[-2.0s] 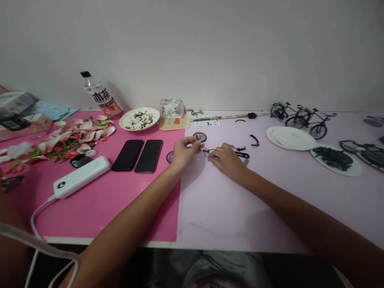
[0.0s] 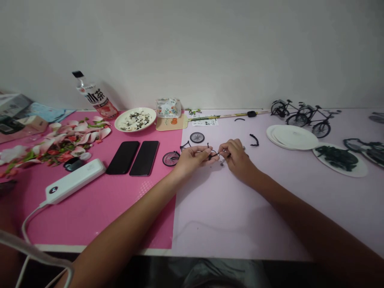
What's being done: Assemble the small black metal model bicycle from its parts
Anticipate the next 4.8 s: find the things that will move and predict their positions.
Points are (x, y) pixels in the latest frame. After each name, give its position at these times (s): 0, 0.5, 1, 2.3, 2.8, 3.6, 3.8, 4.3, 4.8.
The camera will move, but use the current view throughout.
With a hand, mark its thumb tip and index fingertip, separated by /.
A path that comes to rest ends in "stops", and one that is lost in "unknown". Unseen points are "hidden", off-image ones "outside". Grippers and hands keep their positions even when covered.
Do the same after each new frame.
left hand: (214, 149)/(212, 150) (218, 151)/(214, 151) (218, 161)/(220, 160) (216, 156)/(212, 154) (215, 154)/(210, 153) (215, 155)/(211, 155) stops

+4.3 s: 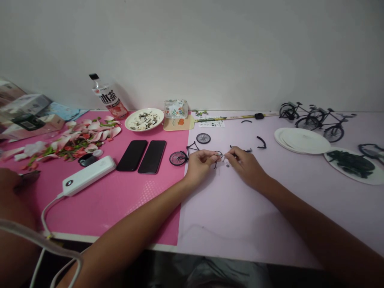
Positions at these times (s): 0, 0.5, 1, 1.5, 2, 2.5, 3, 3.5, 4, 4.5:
left hand: (222, 156)/(218, 156) (222, 156)/(218, 156) (225, 158)/(220, 158) stops
right hand: (225, 154)/(229, 162) (225, 156)/(227, 158) (225, 155)/(228, 162) (224, 155)/(231, 164) (225, 153)/(232, 170) (225, 155)/(229, 168) (224, 157)/(228, 159) (225, 154)/(234, 167) (225, 155)/(229, 163) (225, 156)/(227, 160)

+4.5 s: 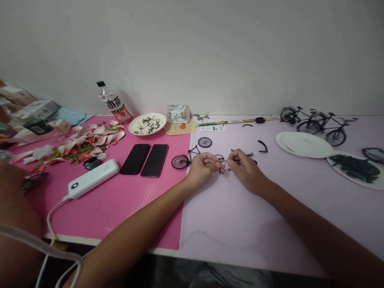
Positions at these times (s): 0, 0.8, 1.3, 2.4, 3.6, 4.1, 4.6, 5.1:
black model bicycle frame with one wheel: (188, 158) (188, 158) (188, 158) (195, 152) hidden (192, 138) (214, 144) (213, 144)
left hand: (227, 164)/(216, 162) (223, 159)/(215, 158) (222, 156)/(217, 155) (185, 155)/(191, 155) unknown
right hand: (227, 160)/(229, 164) (227, 158)/(226, 161) (224, 162)/(224, 163) (224, 161)/(224, 163) (222, 163)/(222, 164) (222, 162)/(222, 163) (227, 156)/(226, 157) (227, 158)/(225, 159)

